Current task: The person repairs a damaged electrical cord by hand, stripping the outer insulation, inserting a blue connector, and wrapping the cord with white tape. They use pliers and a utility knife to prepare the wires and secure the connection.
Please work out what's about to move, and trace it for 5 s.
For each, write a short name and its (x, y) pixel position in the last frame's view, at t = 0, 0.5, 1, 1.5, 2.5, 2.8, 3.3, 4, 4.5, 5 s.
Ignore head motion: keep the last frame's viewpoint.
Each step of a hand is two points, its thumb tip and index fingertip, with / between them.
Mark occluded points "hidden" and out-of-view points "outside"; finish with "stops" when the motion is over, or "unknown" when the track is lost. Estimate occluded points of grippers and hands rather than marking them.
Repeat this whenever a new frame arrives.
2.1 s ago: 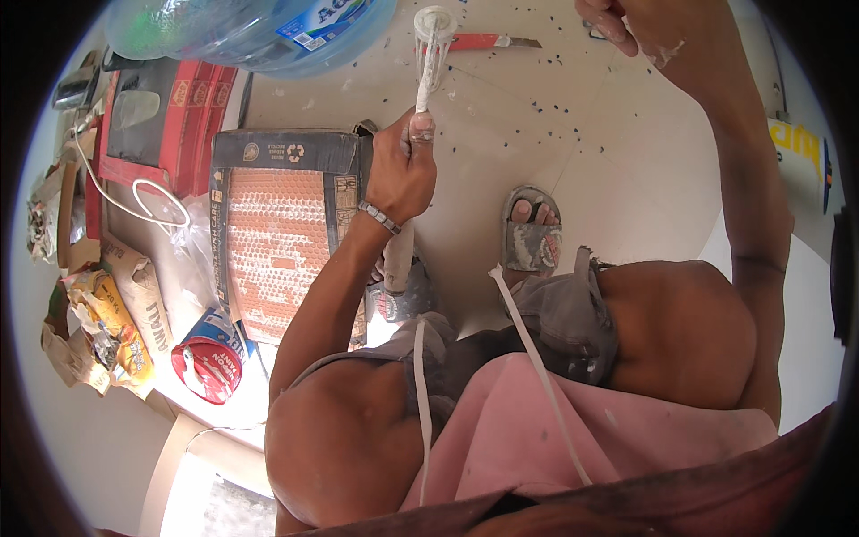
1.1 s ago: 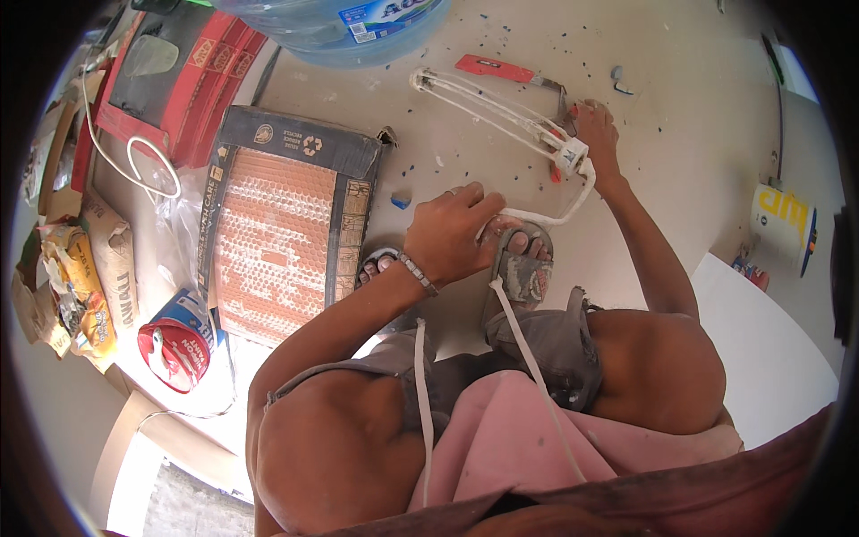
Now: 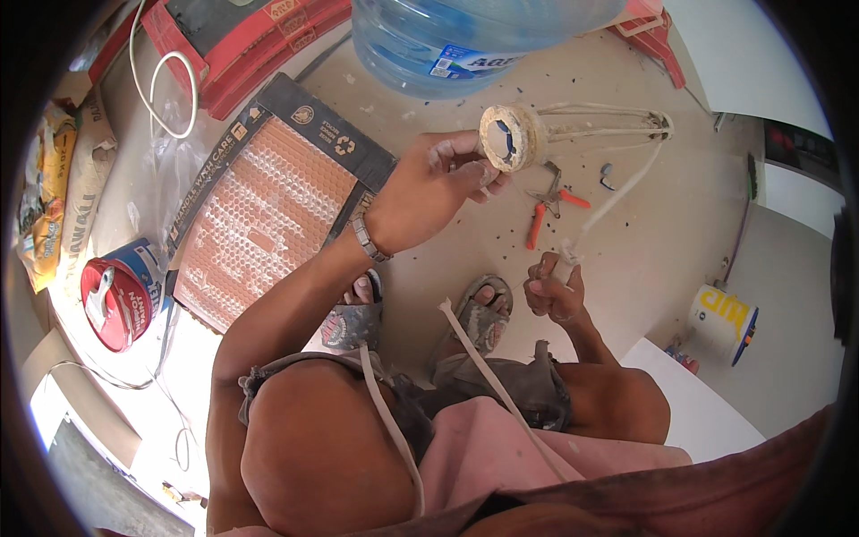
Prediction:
white paint roller frame: (617, 126) (628, 131) (595, 192) (572, 80) (566, 122) (586, 105) (565, 125) (603, 107) (584, 169) (606, 97)
small blue and white plastic plug: (505, 138) (486, 112) hidden hidden hidden hidden (503, 131) hidden hidden hidden
left hand: (494, 168)/(510, 171) (461, 130)/(473, 93) (404, 162)/(408, 117) (317, 76)/(386, 60) (332, 64)/(423, 108) (361, 84)/(408, 61) (496, 179)/(488, 87) (435, 156)/(358, 63) (346, 160)/(328, 58) (360, 64)/(411, 48)
right hand: (532, 284)/(546, 274) (557, 248)/(569, 261) (587, 233)/(593, 246) (561, 243)/(571, 260) (589, 249)/(603, 262) (560, 238)/(571, 260) (504, 278)/(503, 275) (525, 255)/(538, 269) (550, 245)/(559, 265) (544, 240)/(549, 263)

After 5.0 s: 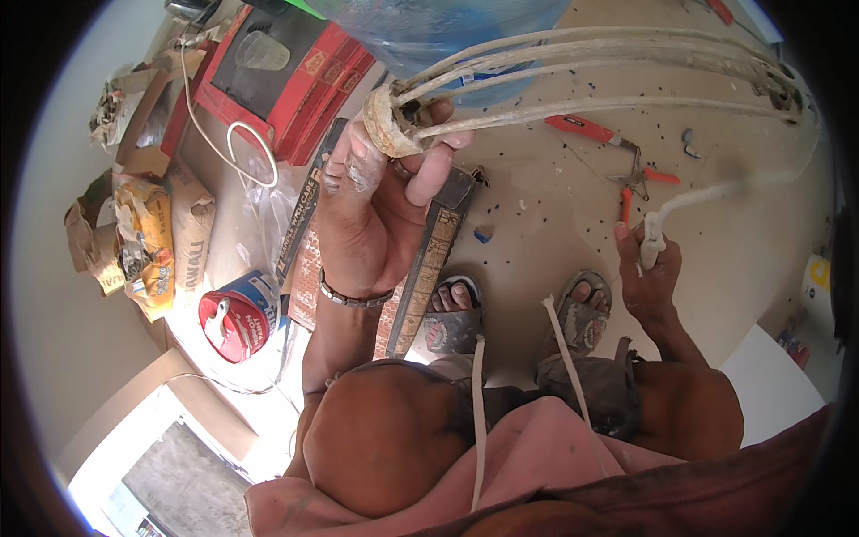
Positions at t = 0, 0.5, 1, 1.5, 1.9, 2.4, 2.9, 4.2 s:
white paint roller frame: (617, 60) (606, 95) (606, 66) (651, 84) (650, 162) (591, 164) stops
orange-handled snips: (635, 179) (635, 179) (635, 179) (635, 179) (635, 179) (633, 180) (622, 183) (523, 231)
small blue and white plastic plug: hidden hidden (389, 105) (402, 157) (444, 204) (468, 194) (466, 215) (472, 237)
left hand: (335, 141)/(399, 90) (331, 140)/(378, 104) (382, 132)/(388, 105) (394, 182)/(382, 133) (429, 205)/(445, 178) (446, 194)/(475, 176) (438, 221)/(464, 191) (446, 225)/(470, 226)
right hand: (618, 231)/(628, 255) (631, 218)/(639, 246) (617, 223)/(623, 241) (630, 197)/(628, 223) (602, 178)/(601, 204) (624, 212)/(638, 208) (639, 220)/(649, 225) (586, 232)/(561, 209)

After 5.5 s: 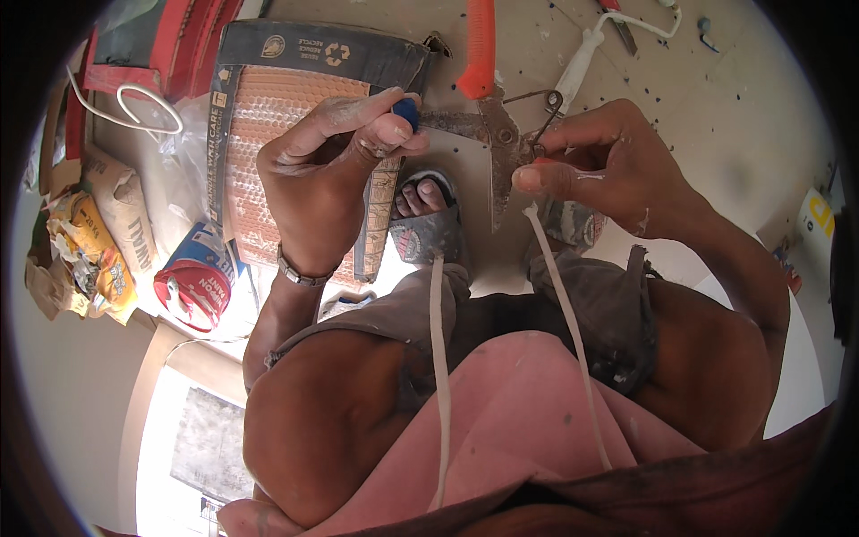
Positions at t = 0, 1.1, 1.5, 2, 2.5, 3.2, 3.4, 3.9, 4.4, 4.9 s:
orange-handled snips: (501, 132) (534, 103) (542, 138) (574, 186) (548, 163) (580, 221) (562, 201) (519, 135) (519, 102) (507, 125)
small blue and white plastic plug: (405, 114) (422, 72) (463, 98) (490, 152) (487, 124) (502, 188) (459, 173) (388, 117) (403, 83) (395, 115)
left hand: (399, 129)/(401, 97) (425, 105)/(413, 73) (439, 125)/(443, 68) (439, 189)/(449, 133) (454, 169)/(435, 127) (457, 225)/(472, 163) (436, 231)/(445, 129) (385, 127)/(382, 100) (400, 107)/(399, 72) (380, 94)/(394, 122)
right hand: (534, 178)/(548, 181) (526, 141)/(560, 122) (585, 172)/(562, 202) (622, 204)/(578, 232) (584, 211)/(561, 224) (621, 234)/(595, 265) (615, 229)/(586, 259) (540, 204)/(581, 188) (548, 166)/(573, 146) (542, 167)/(568, 148)

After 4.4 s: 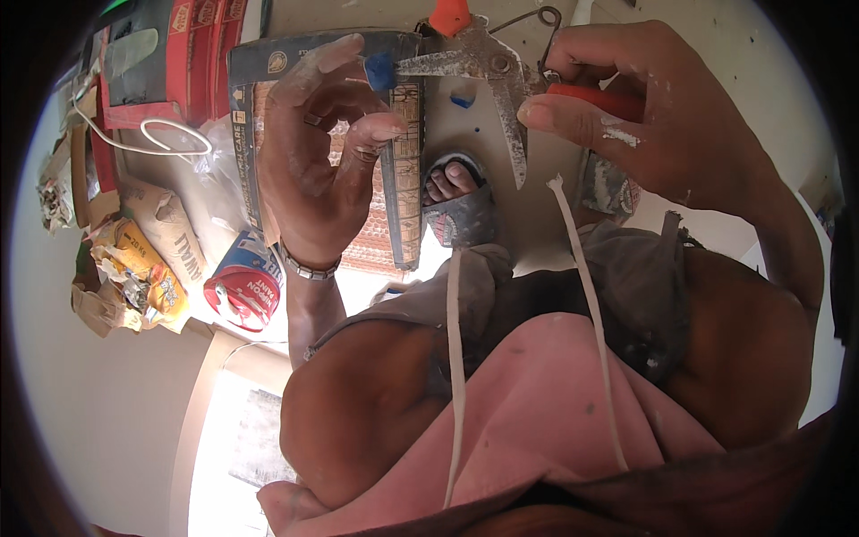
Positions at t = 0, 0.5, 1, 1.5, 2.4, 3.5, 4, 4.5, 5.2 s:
orange-handled snips: (498, 64) (486, 89) (494, 98) (491, 93) (523, 112) outside (546, 19) (568, 76) (563, 69)
small blue and white plastic plug: (380, 71) (388, 102) (373, 109) (378, 104) (430, 119) hidden hidden (480, 81) (459, 75)
left hand: (381, 93)/(375, 62) (367, 85)/(391, 109) (377, 106)/(381, 106) (354, 105)/(387, 98) (439, 130)/(428, 134) (537, 30)/(516, 25) (487, 65)/(476, 53) (481, 96)/(469, 61) (461, 77)/(455, 63)
right hand: (545, 125)/(570, 100) (540, 127)/(562, 102) (539, 153)/(556, 118) (539, 149)/(567, 120) (555, 156)/(581, 137) (582, 46)/(595, 37) (592, 78)/(609, 74) (602, 123)/(629, 114) (613, 111)/(638, 99)

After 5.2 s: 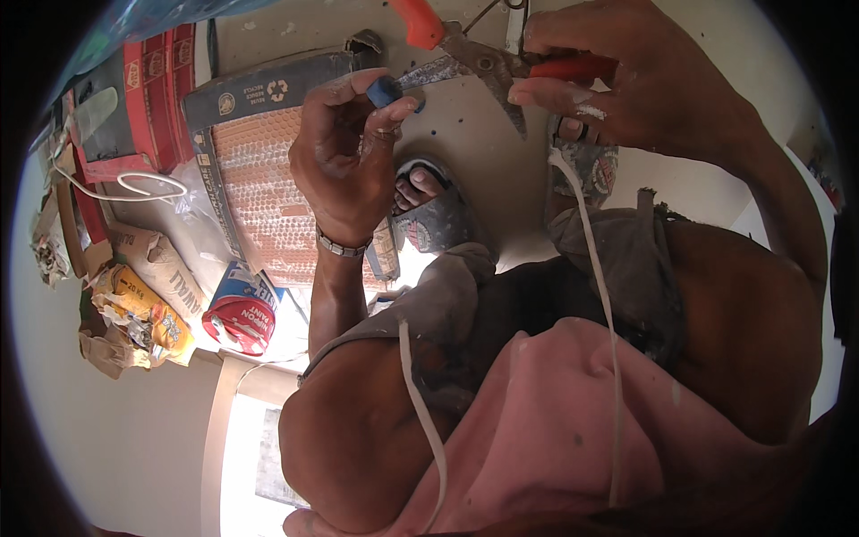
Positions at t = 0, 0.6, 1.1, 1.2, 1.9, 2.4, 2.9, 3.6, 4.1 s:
orange-handled snips: (485, 63) (487, 81) (478, 102) (467, 85) (473, 82) (483, 98) (479, 115) (491, 139) (437, 85)
small blue and white plastic plug: (384, 91) (386, 113) (399, 141) (382, 126) (348, 128) (387, 143) (399, 148) (365, 174) (351, 143)
left hand: (384, 95)/(379, 80) (401, 113)/(381, 92) (359, 118)/(399, 163) (371, 129)/(406, 134) (305, 123)/(370, 153) (345, 124)/(388, 165) (380, 148)/(399, 179) (393, 174)/(365, 155) (309, 142)/(366, 137)
right hand: (547, 97)/(576, 78) (546, 108)/(583, 91) (556, 74)/(558, 58) (546, 91)/(551, 71) (556, 73)/(529, 43) (585, 74)/(499, 47) (584, 91)/(509, 65) (536, 179)/(570, 173) (540, 94)/(530, 76)

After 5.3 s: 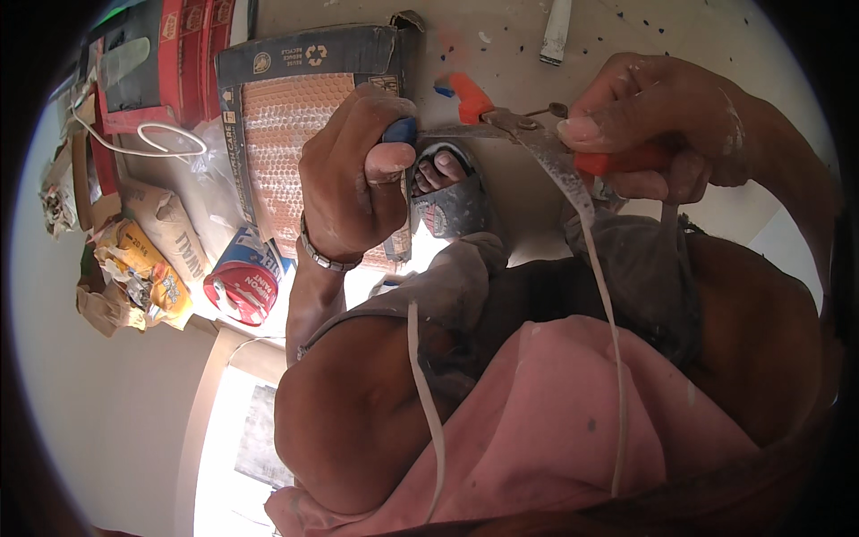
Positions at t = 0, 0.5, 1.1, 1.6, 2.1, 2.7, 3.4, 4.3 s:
orange-handled snips: (521, 128) (539, 39) (521, 62) (511, 94) (522, 92) (516, 123) (496, 84) (500, 63)
small blue and white plastic plug: (399, 133) (366, 122) (402, 101) (391, 112) (388, 100) (392, 111) (392, 101) (410, 87)
left hand: (396, 132)/(403, 121) (316, 85)/(359, 162) (358, 67)/(380, 145) (350, 80)/(392, 150) (346, 97)/(398, 124) (403, 104)/(404, 91) (359, 79)/(390, 137) (382, 64)/(391, 119)
right hand: (570, 151)/(590, 179) (611, 52)/(598, 24) (583, 84)/(582, 64) (559, 138)/(589, 136) (569, 137)/(586, 137) (554, 138)/(590, 191) (541, 115)/(550, 102) (548, 96)/(554, 77)

